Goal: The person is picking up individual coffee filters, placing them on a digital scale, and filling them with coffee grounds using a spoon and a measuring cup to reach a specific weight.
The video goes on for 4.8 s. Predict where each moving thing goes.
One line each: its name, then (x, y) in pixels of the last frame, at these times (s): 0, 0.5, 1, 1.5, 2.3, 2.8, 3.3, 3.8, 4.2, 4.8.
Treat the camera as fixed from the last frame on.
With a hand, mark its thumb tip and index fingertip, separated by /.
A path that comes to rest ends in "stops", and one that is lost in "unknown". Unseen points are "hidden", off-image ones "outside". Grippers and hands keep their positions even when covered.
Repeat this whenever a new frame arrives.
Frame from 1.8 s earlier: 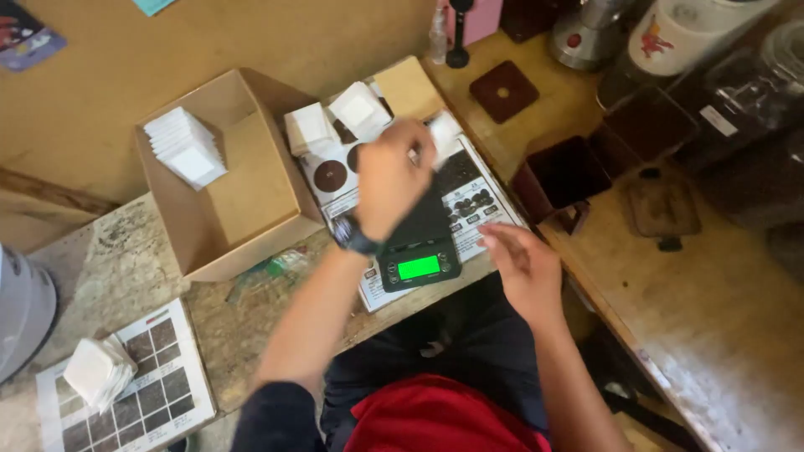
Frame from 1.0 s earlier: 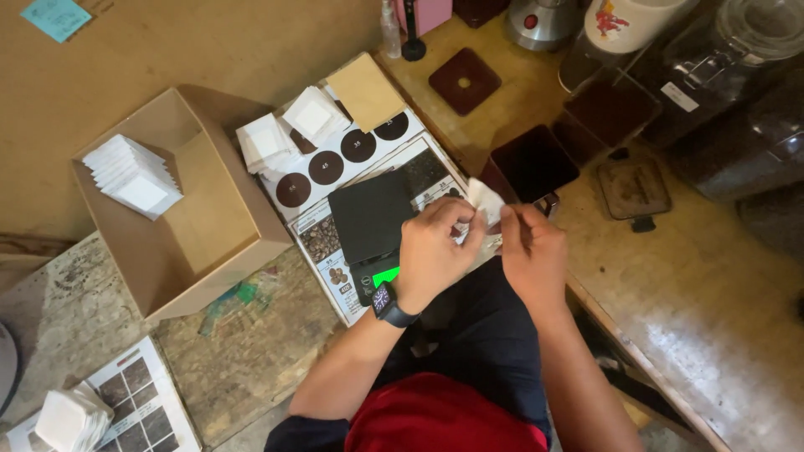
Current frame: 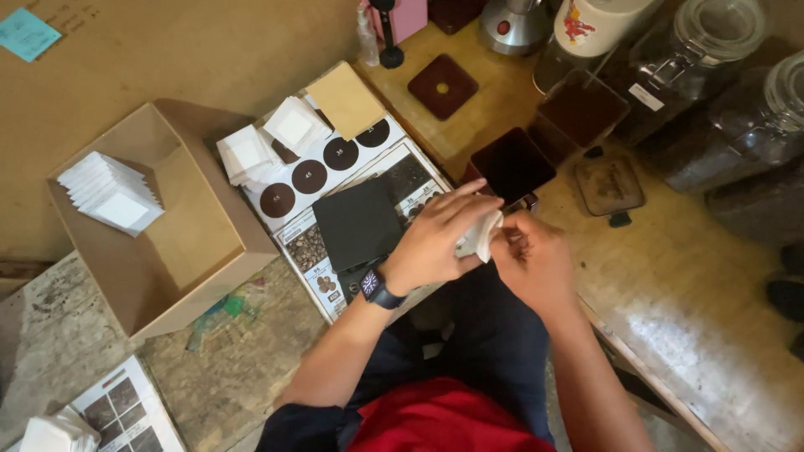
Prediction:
white drip coffee filter bag: (481, 235) (488, 211) (473, 209) (484, 216) (487, 214) (491, 215) (491, 215) (490, 215) (492, 214) (479, 190)
long dark spoon: (531, 202) hidden hidden hidden hidden hidden hidden (538, 178) (533, 175) (551, 174)
left hand: (484, 250)/(500, 198) (487, 223)/(501, 190) (471, 230)/(478, 197) (479, 224)/(491, 204) (473, 198)/(479, 202) (479, 196)/(482, 202) (479, 197)/(483, 202) (478, 194)/(479, 202) (478, 197)/(481, 200) (492, 211)/(478, 174)
right hand: (497, 234)/(497, 238) (523, 207)/(523, 209) (522, 188)/(529, 185) (507, 173)/(522, 167) (518, 185)/(515, 182) (536, 174)/(532, 169) (547, 177)/(535, 172) (538, 178)/(536, 172) (541, 173)/(542, 167) (585, 175)/(586, 173)

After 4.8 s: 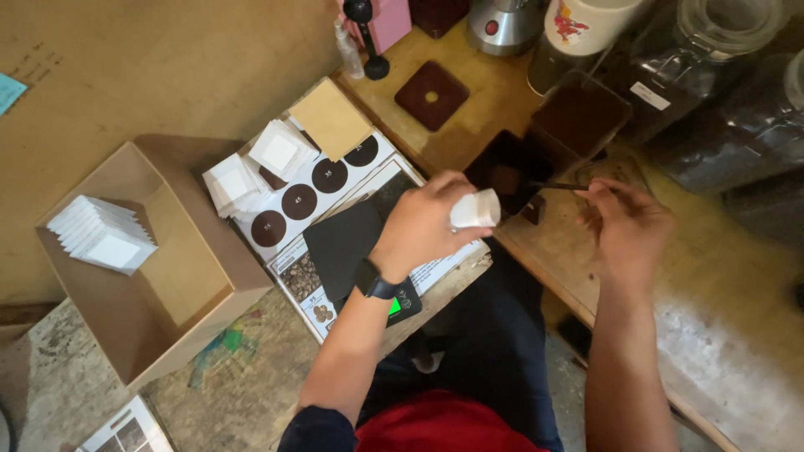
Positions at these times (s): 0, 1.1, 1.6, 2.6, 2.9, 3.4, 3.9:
white drip coffee filter bag: (475, 210) (516, 170) (503, 169) (455, 168) (461, 177) (459, 176) (415, 203)
long dark spoon: (553, 186) (579, 171) (593, 174) hidden hidden hidden hidden
left hand: (489, 232)/(473, 192) (524, 185)/(505, 155) (524, 185)/(494, 158) (477, 175)/(451, 163) (473, 180)/(456, 169) (480, 175)/(453, 167) (426, 213)/(412, 190)
right hand: (589, 187)/(590, 185) (607, 177)/(606, 165) (664, 189)/(666, 183) (535, 194)/(532, 190) (547, 192)/(540, 186) (541, 197)/(534, 192) (541, 194)/(537, 189)

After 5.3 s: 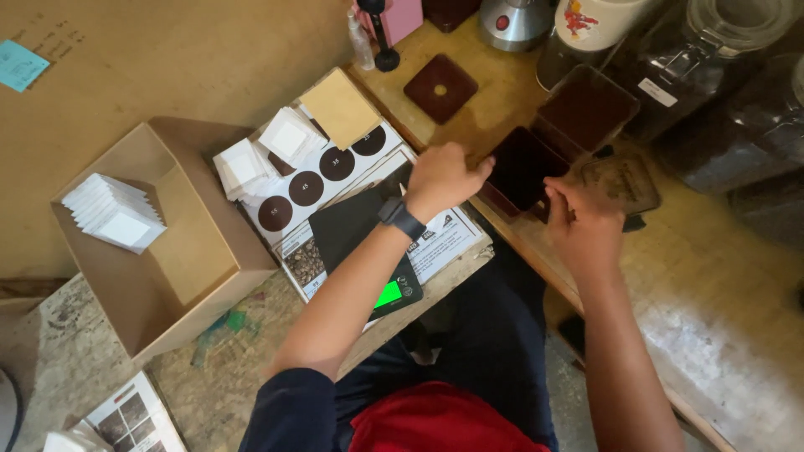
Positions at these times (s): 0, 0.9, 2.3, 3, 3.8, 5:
white drip coffee filter bag: hidden (410, 203) (410, 203) (431, 208) (520, 169) (382, 220)
long dark spoon: hidden hidden (569, 184) (565, 183) (604, 172) (573, 186)
left hand: (496, 167)/(473, 171) (486, 190)/(488, 172) (494, 168)/(472, 206) (400, 212)/(439, 187) (505, 192)/(517, 144) (388, 236)/(381, 203)
right hand: (549, 185)/(547, 181) (564, 199)/(548, 195) (594, 187)/(597, 181) (605, 187)/(603, 185) (659, 177)/(659, 173) (601, 190)/(604, 176)

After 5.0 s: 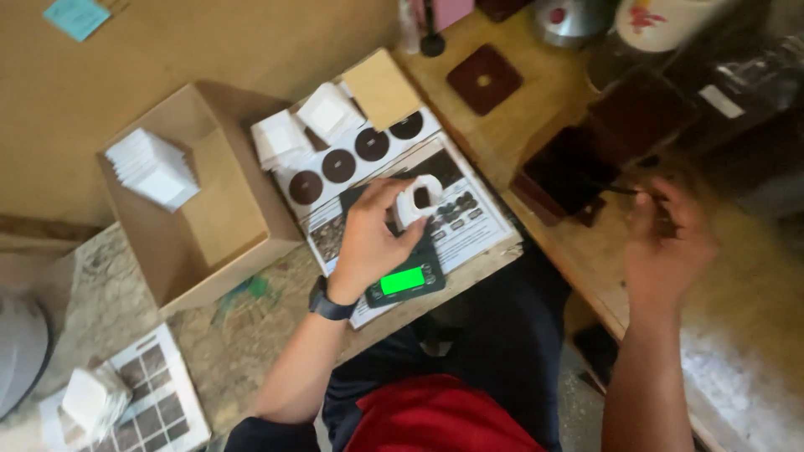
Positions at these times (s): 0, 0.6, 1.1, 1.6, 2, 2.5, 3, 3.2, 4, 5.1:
white drip coffee filter bag: (418, 201) (389, 220) (373, 224) (373, 225) (383, 223) (435, 204) (529, 187) (543, 197) (540, 190) (463, 192)
long dark spoon: (618, 190) hidden hidden hidden (608, 192) (623, 177) (647, 184) (627, 198) (630, 189) (617, 172)
left hand: (421, 219)/(418, 184) (385, 241)/(382, 200) (372, 217)/(366, 192) (368, 223)/(363, 208) (381, 243)/(381, 201) (437, 222)/(430, 189) (523, 205)/(525, 173) (536, 213)/(544, 177) (534, 209)/(539, 175) (465, 210)/(458, 180)
right hand: (648, 196)/(654, 182) (622, 192)/(629, 174) (622, 191)/(627, 177) (622, 192)/(624, 179) (627, 193)/(631, 178) (684, 195)/(694, 181) (733, 195)/(742, 188) (679, 205)/(674, 200) (680, 187)/(680, 180) (665, 183)/(665, 177)

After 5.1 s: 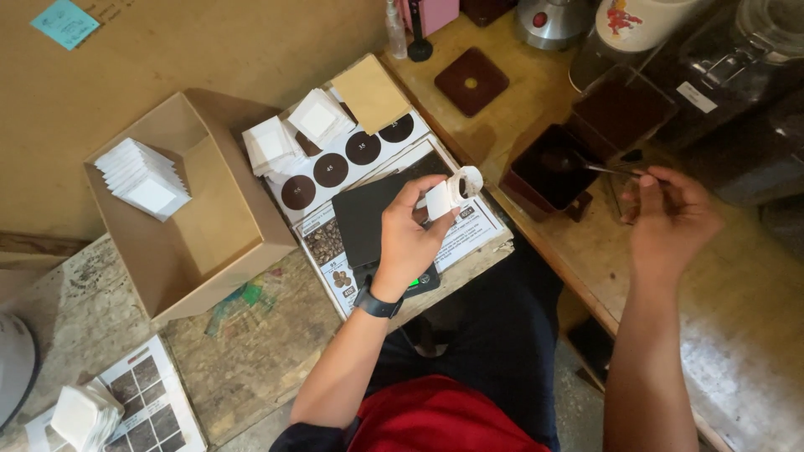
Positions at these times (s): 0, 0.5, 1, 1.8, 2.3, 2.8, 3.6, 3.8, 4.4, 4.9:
white drip coffee filter bag: (452, 192) (418, 201) (373, 232) (372, 232) (372, 232) (371, 233) (372, 212) (372, 213) (371, 218) (364, 219)
long dark spoon: (601, 168) (604, 173) (594, 174) (600, 173) (596, 174) (602, 184) hidden hidden hidden hidden
left hand: (455, 210)/(447, 181) (420, 219)/(411, 187) (370, 249)/(369, 216) (374, 257)/(368, 211) (376, 259)/(370, 211) (373, 249)/(368, 215) (354, 212)/(365, 194) (377, 229)/(362, 189) (374, 238)/(363, 209) (366, 235)/(355, 221)
right hand: (647, 178)/(646, 172) (654, 178)/(660, 174) (644, 179)/(648, 174) (653, 179)/(655, 170) (651, 183)/(653, 174) (608, 187)/(630, 179) (382, 224)/(389, 201) (392, 214)/(398, 203) (385, 232)/(389, 218) (384, 239)/(384, 216)

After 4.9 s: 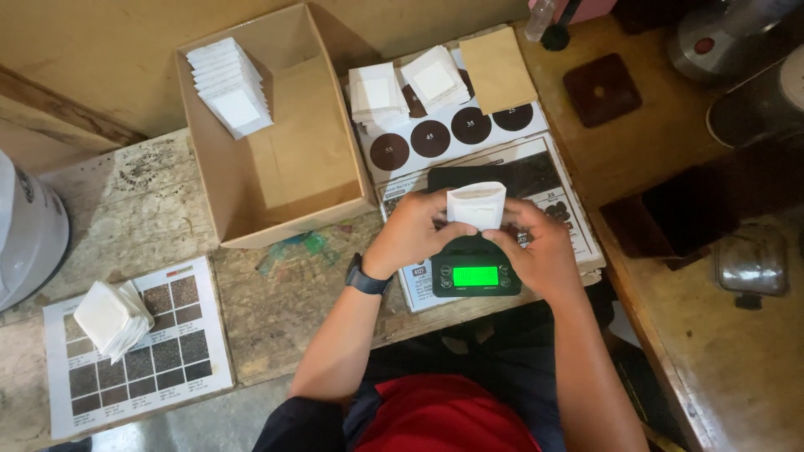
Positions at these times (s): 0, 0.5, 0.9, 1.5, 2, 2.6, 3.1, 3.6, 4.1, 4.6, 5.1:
white drip coffee filter bag: (476, 206) (479, 213) (483, 216) (488, 223) (476, 226) (406, 253) (253, 121) (256, 114) (258, 109) (255, 114) (242, 115)
left hand: (479, 224)/(471, 206) (476, 229)/(475, 207) (479, 230)/(481, 202) (477, 223)/(481, 209) (476, 226)/(476, 218) (397, 247)/(399, 247) (245, 129)/(256, 99) (229, 112)/(241, 94) (238, 114)/(241, 77) (273, 122)/(242, 65) (411, 74)/(417, 74)
right hand: (486, 232)/(495, 208) (482, 233)/(494, 218) (483, 227)/(493, 210) (496, 226)/(500, 220) (481, 227)/(485, 226) (410, 261)/(412, 236) (485, 245)/(486, 221) (507, 248)/(509, 228) (522, 252)/(530, 231) (542, 266)/(550, 244) (553, 282)/(559, 262)

